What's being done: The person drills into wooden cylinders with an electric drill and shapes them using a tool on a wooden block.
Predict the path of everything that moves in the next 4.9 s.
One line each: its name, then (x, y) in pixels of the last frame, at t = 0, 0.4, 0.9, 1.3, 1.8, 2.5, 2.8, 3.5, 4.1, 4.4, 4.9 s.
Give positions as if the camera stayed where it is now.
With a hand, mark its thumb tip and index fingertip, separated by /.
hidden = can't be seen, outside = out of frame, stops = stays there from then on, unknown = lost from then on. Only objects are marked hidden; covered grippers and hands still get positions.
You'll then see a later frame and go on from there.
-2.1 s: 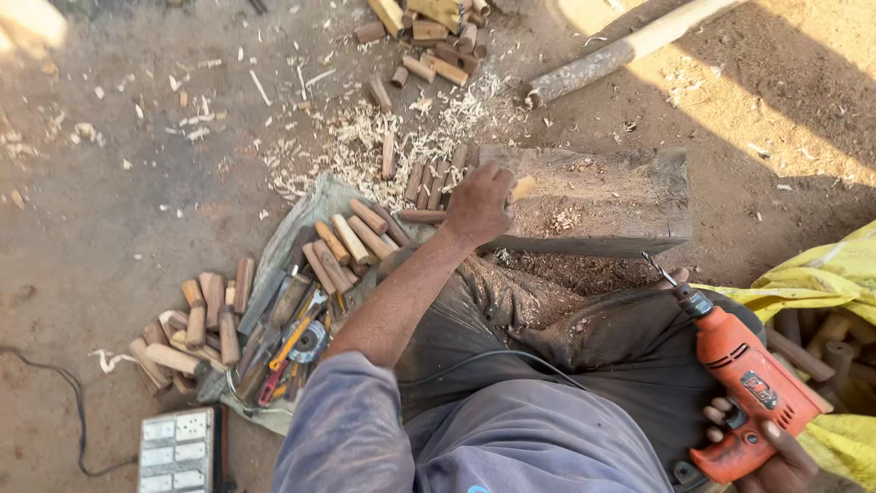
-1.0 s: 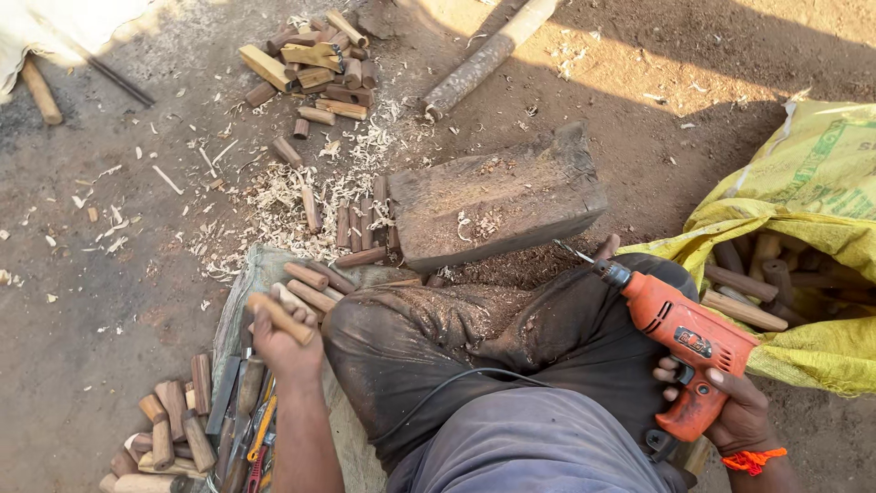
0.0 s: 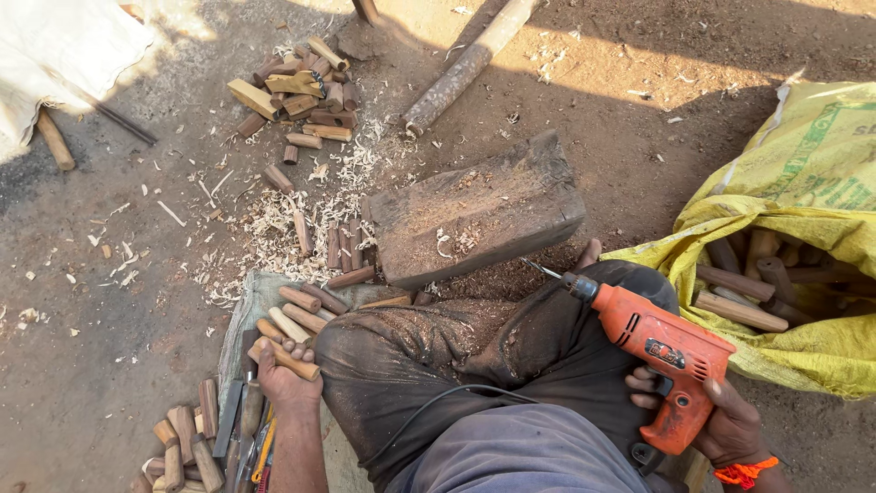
orange electric drill: (658, 340) (658, 345) (654, 353) (646, 361) (701, 362) (684, 376) (679, 380) (666, 381) (653, 382) (552, 434) (551, 429)
light brown wooden cylinder: (287, 359) (292, 361) (296, 368) (297, 363) hidden hidden hidden hidden (394, 308) (417, 316) (419, 317)
left hand: (260, 341)/(276, 339) (266, 346)/(281, 341) (262, 349)/(286, 343) (274, 330)/(287, 320) (635, 314)/(651, 269) (681, 319)/(684, 281) (701, 314)/(698, 275) (699, 288)/(686, 245) (358, 292)/(372, 285) (385, 303)/(396, 295) (387, 303)/(400, 295)
right hand: (711, 380)/(656, 349) (706, 381)/(659, 348) (706, 391)/(656, 360) (695, 402)/(649, 372) (687, 377)/(651, 354) (717, 428)/(678, 384) (722, 443)/(683, 403) (745, 458)/(716, 415) (674, 468)/(656, 418) outside/(571, 435) outside/(568, 434)

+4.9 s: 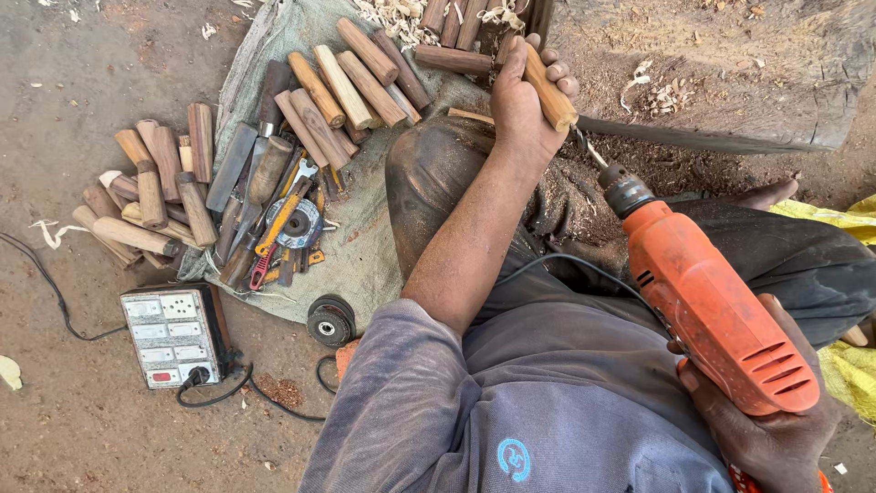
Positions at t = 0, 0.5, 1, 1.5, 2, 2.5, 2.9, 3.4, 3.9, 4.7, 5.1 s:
orange electric drill: (705, 297) (701, 298) (666, 295) (675, 296) (670, 293) (671, 292) (672, 291) (664, 290) (662, 291) (642, 293) (641, 298)
left hand: (513, 44)/(535, 41) (518, 46)/(538, 42) (514, 52)/(529, 52) (506, 49)/(524, 48) (506, 52)/(526, 53) (504, 61)/(524, 60) (519, 40)/(538, 35) (530, 34)/(550, 27) (522, 41)/(540, 43) (503, 60)/(525, 70) (509, 63)/(523, 68)
right hand: (684, 374)/(727, 311) (678, 371)/(719, 312) (661, 361)/(732, 305) (661, 364)/(741, 310) (662, 365)/(738, 308) (660, 364)/(737, 306) (661, 366)/(739, 303) (659, 363)/(732, 304) (659, 364)/(729, 305) (640, 359)/(704, 303) (640, 359)/(703, 306)

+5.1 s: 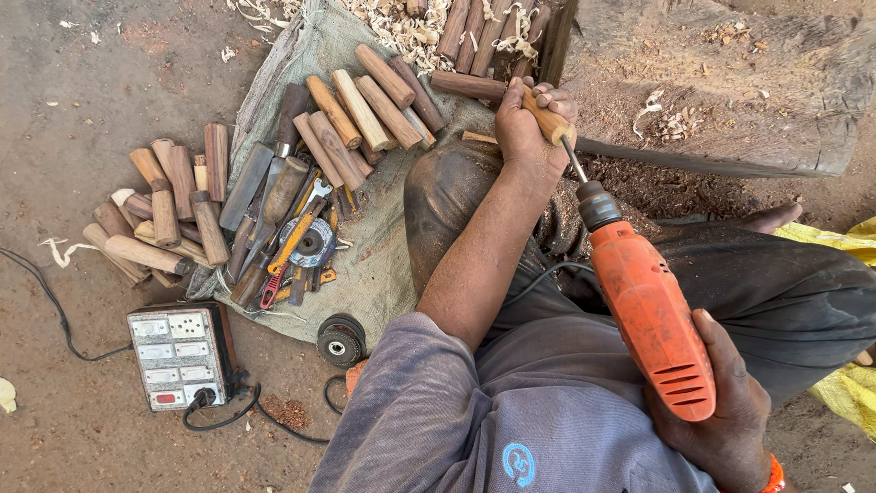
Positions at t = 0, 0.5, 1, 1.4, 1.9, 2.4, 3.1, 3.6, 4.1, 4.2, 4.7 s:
orange electric drill: (646, 308) (637, 309) (636, 311) (634, 311) (636, 307) (714, 341) (719, 351) (709, 351) (707, 349) (706, 350) (712, 346)
light brown wooden cylinder: (546, 115) (549, 111) (551, 104) (554, 106) (556, 109) (600, 126) (619, 162) (612, 160) (612, 162) stops
left hand: (514, 79)/(528, 84) (518, 71)/(530, 70) (539, 64)/(544, 50) (542, 65)/(551, 51) (548, 68)/(553, 57) (603, 84)/(610, 104) (630, 134)/(627, 144) (624, 134)/(620, 139) (624, 136)/(620, 140) (623, 138)/(620, 141) (613, 144)/(616, 145)
right hand: (646, 369)/(707, 316) (640, 371)/(699, 317) (639, 374)/(695, 318) (639, 375)/(692, 316) (644, 363)/(699, 312) (700, 412)/(777, 356) (703, 421)/(772, 363) (696, 415)/(770, 363) (695, 415)/(767, 358) (694, 413)/(765, 357) (703, 413)/(772, 354)

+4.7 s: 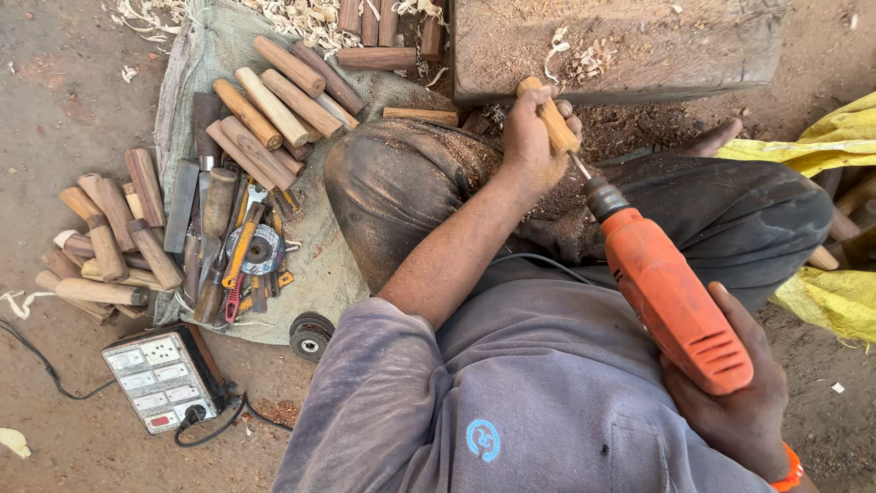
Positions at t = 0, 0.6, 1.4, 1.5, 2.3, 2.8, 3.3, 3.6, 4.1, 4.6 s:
orange electric drill: (667, 290) (655, 300) (647, 298) (647, 298) (640, 295) (648, 288) (640, 285) (648, 285) (646, 276) (647, 275)
left hand: (547, 91)/(552, 91) (570, 93)/(568, 98) (569, 95)/(568, 101) (568, 96)/(568, 102) (569, 102)/(567, 105) (568, 100)/(570, 109) (578, 97)/(580, 106) (583, 97)/(579, 106) (584, 94)/(579, 102) (583, 90)/(576, 100)
right hand: (663, 359)/(724, 290) (651, 366)/(710, 302) (644, 359)/(705, 301) (645, 359)/(704, 300) (640, 355)/(696, 295) (651, 354)/(702, 284) (638, 349)/(693, 284) (646, 355)/(705, 286) (642, 343)/(699, 273) (643, 341)/(704, 270)

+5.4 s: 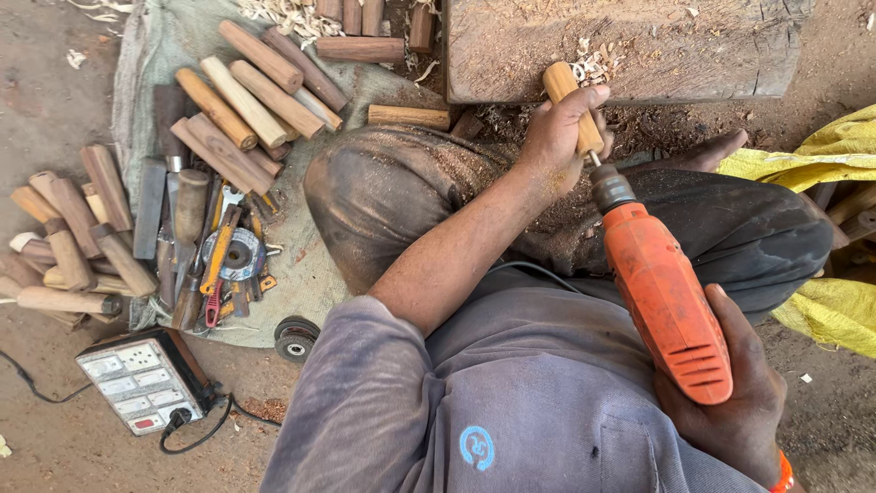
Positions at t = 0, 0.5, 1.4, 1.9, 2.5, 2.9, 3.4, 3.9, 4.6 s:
orange electric drill: (660, 292) (643, 334) (654, 346) (667, 346) (659, 324) (657, 320) (652, 319) (648, 310) (675, 349)
light brown wooden cylinder: (575, 110) (533, 133) (540, 148) (566, 157) (553, 144) (551, 143) (552, 149) (552, 148) (558, 142)
left hand: (601, 93)/(600, 99) (544, 101)/(547, 104) (556, 128)/(557, 128) (584, 135)/(585, 139) (569, 122)/(572, 126) (567, 122)/(568, 125) (569, 127)/(570, 129) (570, 127)/(570, 128) (574, 120)/(574, 123)
right hand: (653, 356)/(719, 294) (642, 400)/(703, 338) (654, 422)/(713, 360) (657, 419)/(723, 355) (659, 392)/(717, 330) (655, 388)/(716, 323) (651, 383)/(709, 319) (650, 371)/(704, 309) (668, 418)/(734, 358)

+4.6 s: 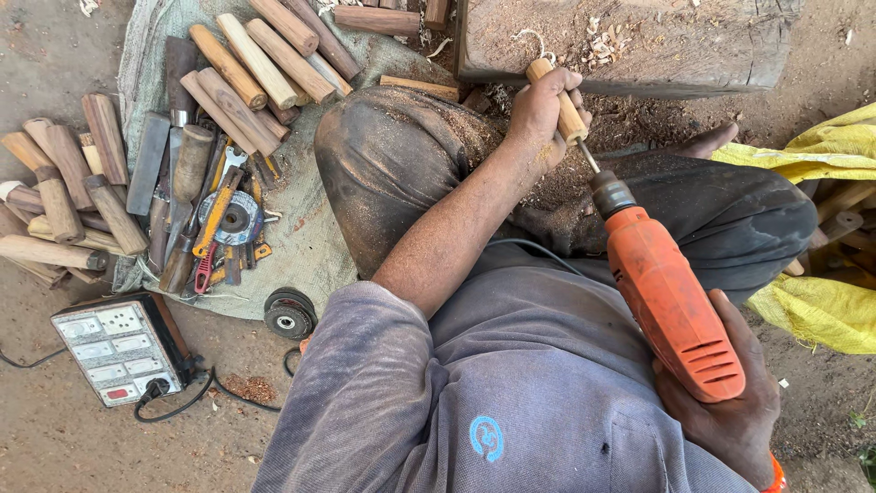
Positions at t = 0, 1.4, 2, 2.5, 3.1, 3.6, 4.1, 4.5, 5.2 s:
orange electric drill: (667, 293) (644, 234) (638, 262) (716, 294) (753, 279) (740, 275) (706, 282) (663, 276) (633, 262)
light brown wooden cylinder: (558, 101) (555, 98) (549, 99) outside outside outside (471, 18) (465, 40) (470, 63)
left hand: (576, 78)/(575, 83) (572, 77)/(571, 81) (569, 78)/(561, 78) outside outside (484, 22)/outside (451, 24)/(492, 10) (479, 30)/(479, 27) (441, 29)/(465, 33)
right hand: (657, 361)/(723, 298) (641, 302)/(696, 229) (635, 326)/(694, 257) (674, 365)/(697, 330) (705, 353)/(722, 315) (701, 356)/(720, 313) (674, 359)/(703, 311) (649, 352)/(715, 280) (636, 340)/(691, 265)

